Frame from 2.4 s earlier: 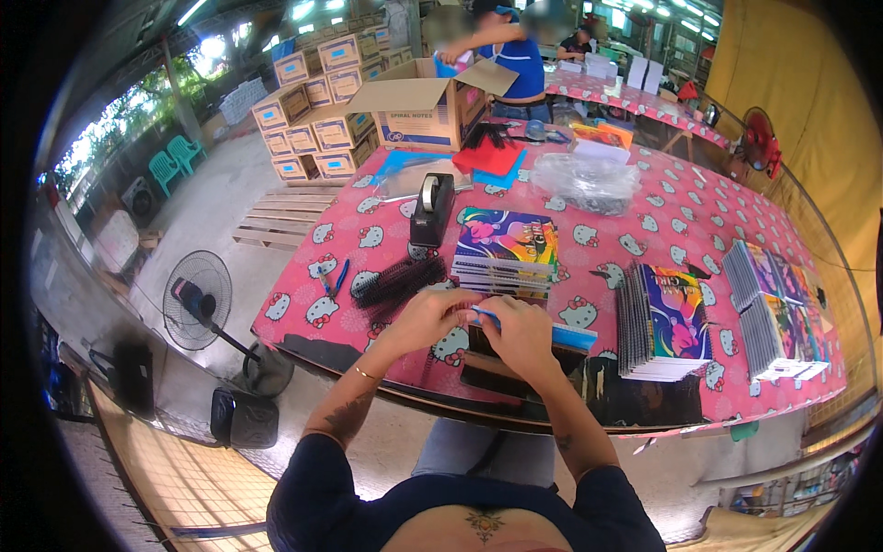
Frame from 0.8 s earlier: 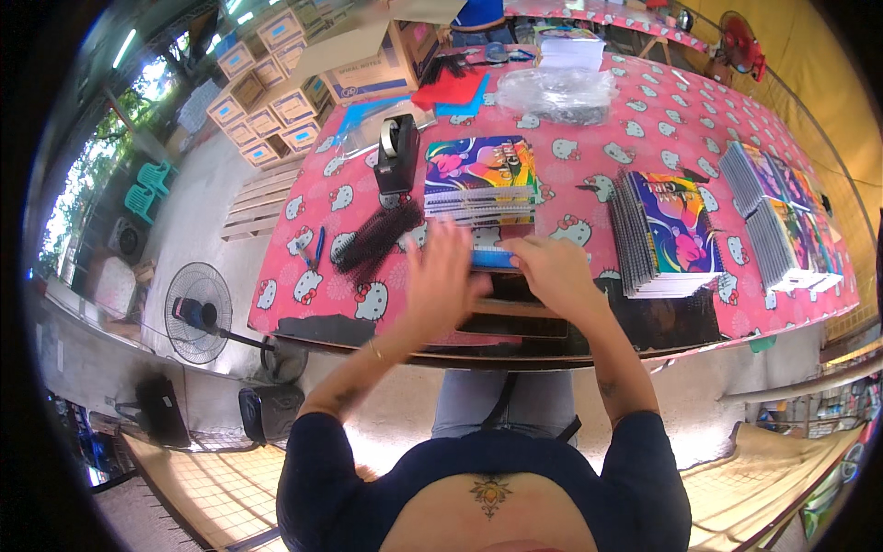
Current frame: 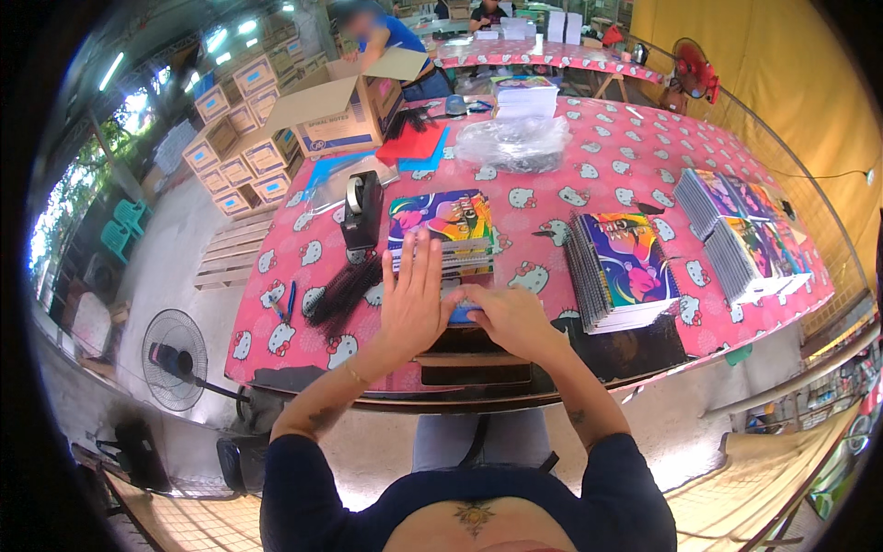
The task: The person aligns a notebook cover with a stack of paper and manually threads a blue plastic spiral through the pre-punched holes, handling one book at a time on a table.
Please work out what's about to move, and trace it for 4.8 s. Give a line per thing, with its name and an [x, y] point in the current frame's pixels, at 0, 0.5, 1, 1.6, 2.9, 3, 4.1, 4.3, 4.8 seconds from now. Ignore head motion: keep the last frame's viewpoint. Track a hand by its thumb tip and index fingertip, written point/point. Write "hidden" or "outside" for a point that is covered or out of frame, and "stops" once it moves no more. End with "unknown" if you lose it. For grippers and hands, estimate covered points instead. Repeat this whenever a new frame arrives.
colorful notebook with blue back cover: [469, 316] [471, 314] [469, 314] [461, 314] [460, 305] [457, 305] [623, 253] stops
colorful notebook with blue back cover: [440, 218] [440, 218] [440, 218] [440, 218] [440, 218] [440, 218] [436, 222] [434, 223] [513, 279]
thin dark spiral coil: [414, 302] [435, 301] [448, 303] [455, 304] [456, 296] [454, 297] [589, 259] stops
left hand: [468, 336]/[455, 286] [478, 333]/[467, 278] [497, 337]/[490, 284] [509, 349]/[505, 293] [508, 316]/[512, 300] [508, 315]/[513, 299] [444, 250]/[452, 231] [421, 256]/[432, 240] [496, 274]/[517, 254]
right hand: [479, 316]/[470, 287] [500, 321]/[512, 287] [507, 322]/[502, 314] [502, 321]/[499, 315] [519, 309]/[522, 305] [517, 307]/[521, 304] [715, 316]/[728, 303] [643, 302]/[652, 283] [539, 321]/[544, 304]

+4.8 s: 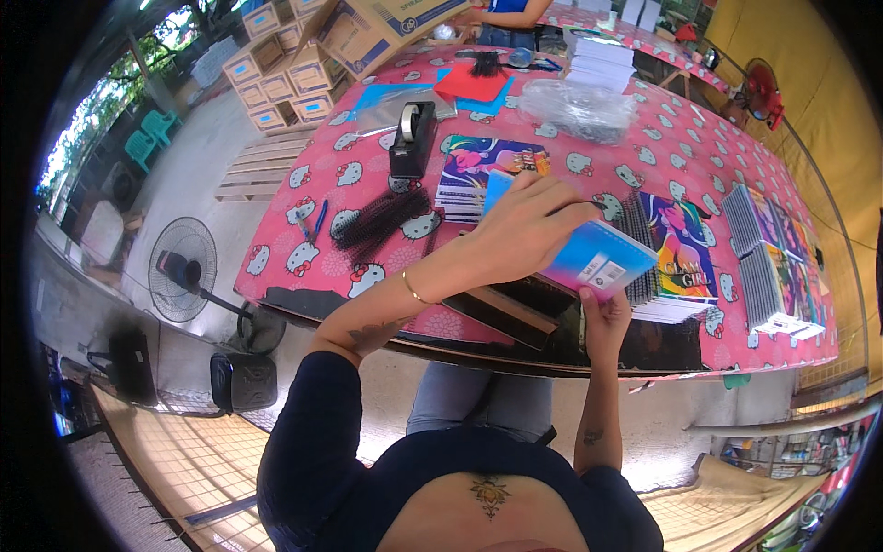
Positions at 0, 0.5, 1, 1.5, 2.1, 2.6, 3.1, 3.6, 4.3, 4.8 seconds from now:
colorful notebook with blue back cover: [568, 241] [554, 239] [534, 265] [538, 265] [539, 265] [539, 263] [538, 265] [538, 268] [533, 264] [528, 271]
thin dark spiral coil: hidden hidden hidden [388, 234] [421, 250] [420, 252] [418, 250] [422, 248] [437, 241] [440, 243]
left hand: [563, 232]/[591, 217] [554, 240]/[575, 223] [434, 240]/[428, 216] [414, 230]/[414, 213] [455, 247]/[458, 237] [467, 251]/[467, 237] [470, 247]/[465, 234] [479, 253]/[479, 233] [499, 256]/[486, 200] [513, 272]/[500, 212]
right hand: [581, 291]/[589, 275] [574, 287]/[586, 264] [560, 283]/[575, 264] [478, 255]/[483, 224] [480, 244]/[483, 237] [484, 248]/[484, 236] [481, 251]/[483, 240] [502, 252]/[499, 241] [533, 269]/[524, 252] [535, 273]/[523, 252]

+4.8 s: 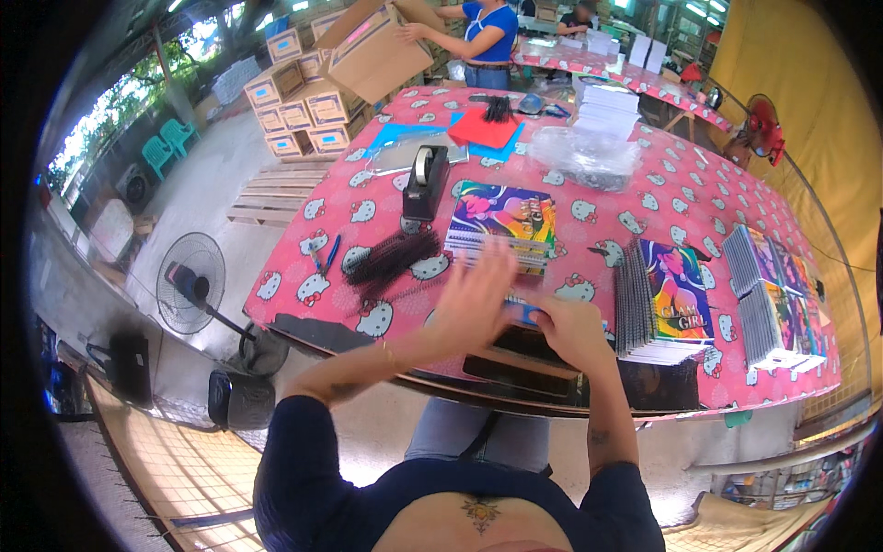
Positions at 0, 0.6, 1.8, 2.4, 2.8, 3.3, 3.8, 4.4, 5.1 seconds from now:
colorful notebook with blue back cover: [531, 316] [531, 321] [524, 315] [519, 309] [517, 310] [515, 306] [518, 311] [520, 309] [700, 231]
thin dark spiral coil: [448, 286] [455, 287] [507, 299] [514, 296] [515, 301] [513, 295] [513, 300] [512, 299] [666, 228]
left hand: [517, 316]/[507, 259] [526, 322]/[530, 290] [563, 325]/[563, 266] [562, 366]/[566, 307] [563, 356]/[556, 315] [555, 342]/[561, 303] [559, 324]/[563, 310] [539, 320]/[548, 309] [678, 184]/[669, 175]
right hand: [538, 317]/[527, 298] [543, 327]/[546, 282] [558, 337]/[555, 323] [550, 335]/[548, 317] [545, 332]/[544, 319] [559, 333]/[565, 326] [562, 334]/[566, 326] [569, 318]/[577, 309] [667, 353]/[685, 329]

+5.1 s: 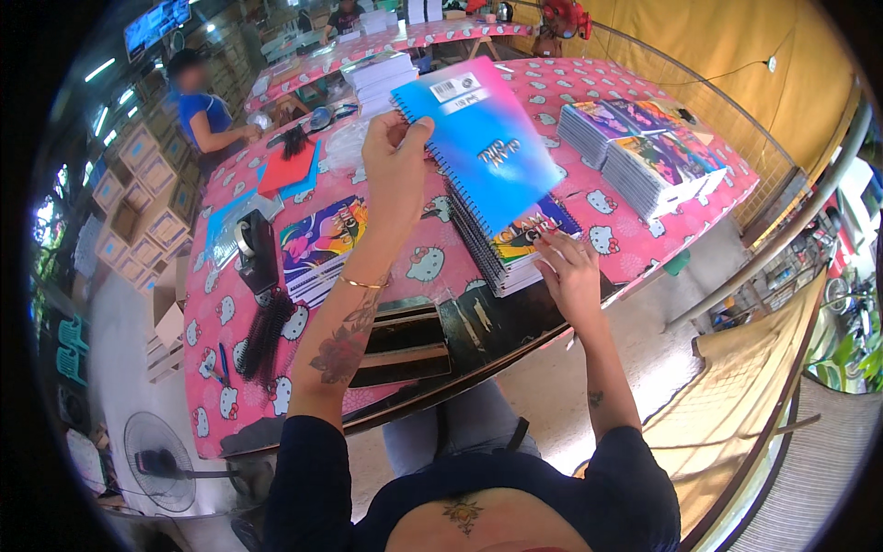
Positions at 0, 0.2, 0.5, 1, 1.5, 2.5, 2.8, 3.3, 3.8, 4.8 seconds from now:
colorful notebook with blue back cover: [477, 145] [503, 160] [536, 181] [513, 208] stops
colorful notebook with blue back cover: [326, 235] [326, 235] [326, 235] [328, 242] [392, 264] [417, 272] [382, 311] [408, 306] [401, 306] [395, 311]
thin dark spiral coil: [441, 164] [484, 163] [576, 156] [547, 193] hidden hidden hidden hidden hidden hidden
thin dark spiral coil: hidden hidden hidden hidden hidden hidden hidden [271, 343] [284, 360] [301, 355]
left hand: [428, 118]/[419, 115] [469, 115]/[461, 109] [528, 157]/[517, 121] [347, 249]/[342, 230] [370, 268]/[379, 248] [409, 282]/[414, 260] [385, 324]/[373, 297] [288, 328]/[281, 323] [309, 337]/[299, 339] [329, 333]/[320, 324]
right hand: [539, 266]/[541, 234] [521, 237]/[542, 192] [588, 203]/[598, 187] [497, 254]/[498, 227] [439, 282]/[438, 268] [451, 302]/[450, 284] [435, 314]/[437, 277] [438, 303]/[444, 276] [448, 286]/[449, 256] [343, 321]/[343, 316]

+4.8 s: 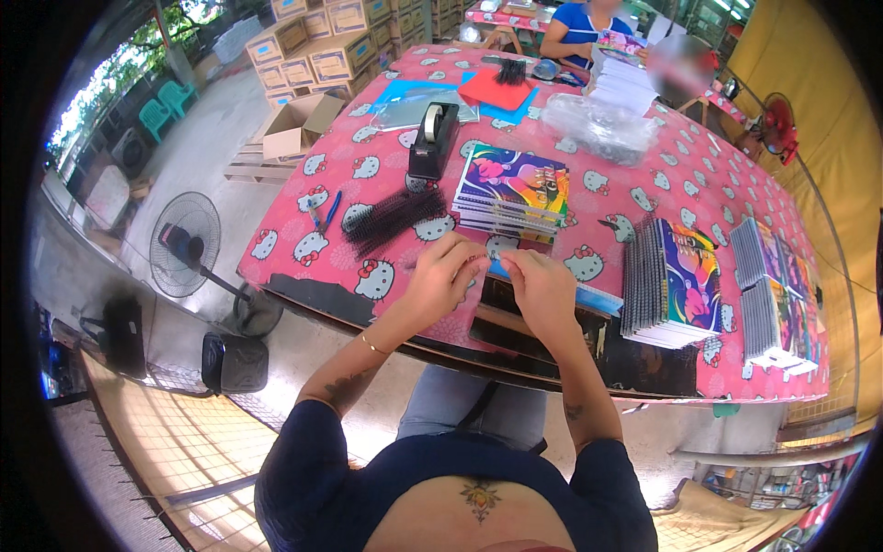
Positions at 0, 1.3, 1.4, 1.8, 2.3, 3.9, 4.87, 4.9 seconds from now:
colorful notebook with blue back cover: [555, 287] [549, 280] [550, 280] [551, 289] [544, 290] [535, 287] stops
thin dark spiral coil: [441, 261] [455, 256] [454, 248] [469, 255] [488, 264] [536, 278] stops
left hand: [484, 261]/[482, 248] [522, 314]/[505, 257] [518, 308]/[497, 250] [526, 311]/[525, 252] [539, 304]/[542, 241] [555, 354]/[573, 302] [576, 301]/[578, 288] [576, 302]/[578, 291]
right hand: [507, 261]/[508, 257] [537, 270]/[533, 261] [536, 267]/[534, 258] [559, 292]/[553, 276] [557, 295]/[553, 276] [574, 315]/[579, 288] [585, 313]/[585, 299] [590, 312]/[588, 299]

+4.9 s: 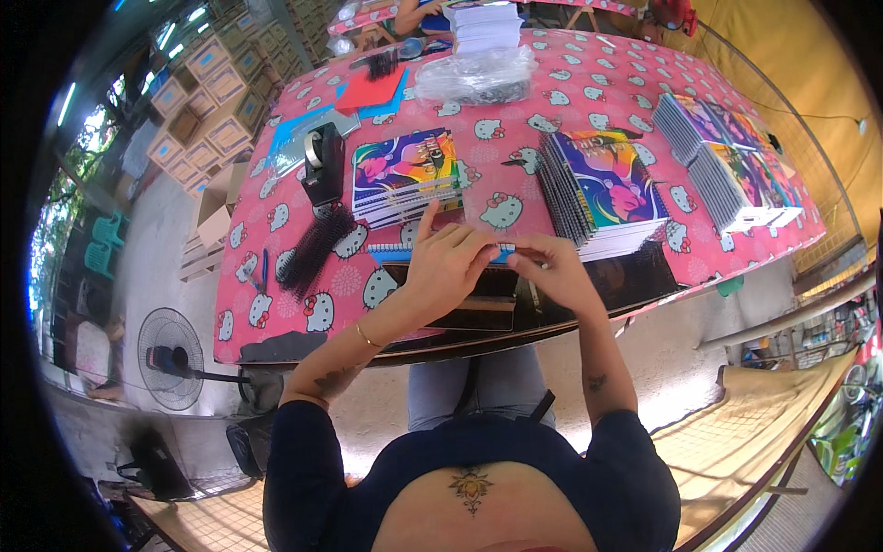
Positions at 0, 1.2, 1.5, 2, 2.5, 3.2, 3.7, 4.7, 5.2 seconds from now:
colorful notebook with blue back cover: [441, 255] [610, 173] stops
colorful notebook with blue back cover: [406, 160] [406, 160] [406, 160] [403, 161] [498, 205] [473, 246] stops
thin dark spiral coil: [440, 247] [571, 173] stops
thin dark spiral coil: hidden hidden hidden hidden hidden hidden [317, 259] [353, 272] [360, 257]
left hand: [492, 254]/[489, 243] [567, 200]/[598, 195] [496, 173]/[514, 149] [389, 191]/[395, 170] [489, 204]/[501, 180] [388, 252]/[390, 241] [339, 241]/[328, 235] [388, 257]/[381, 247] [432, 265]/[391, 216]
right hand: [512, 257]/[506, 245] [647, 225]/[662, 202] [681, 240]/[698, 220] [545, 241]/[549, 210] [521, 248]/[527, 229] [499, 253]/[512, 224] [526, 246]/[524, 214] [410, 252]/[410, 244] [428, 245]/[425, 239]

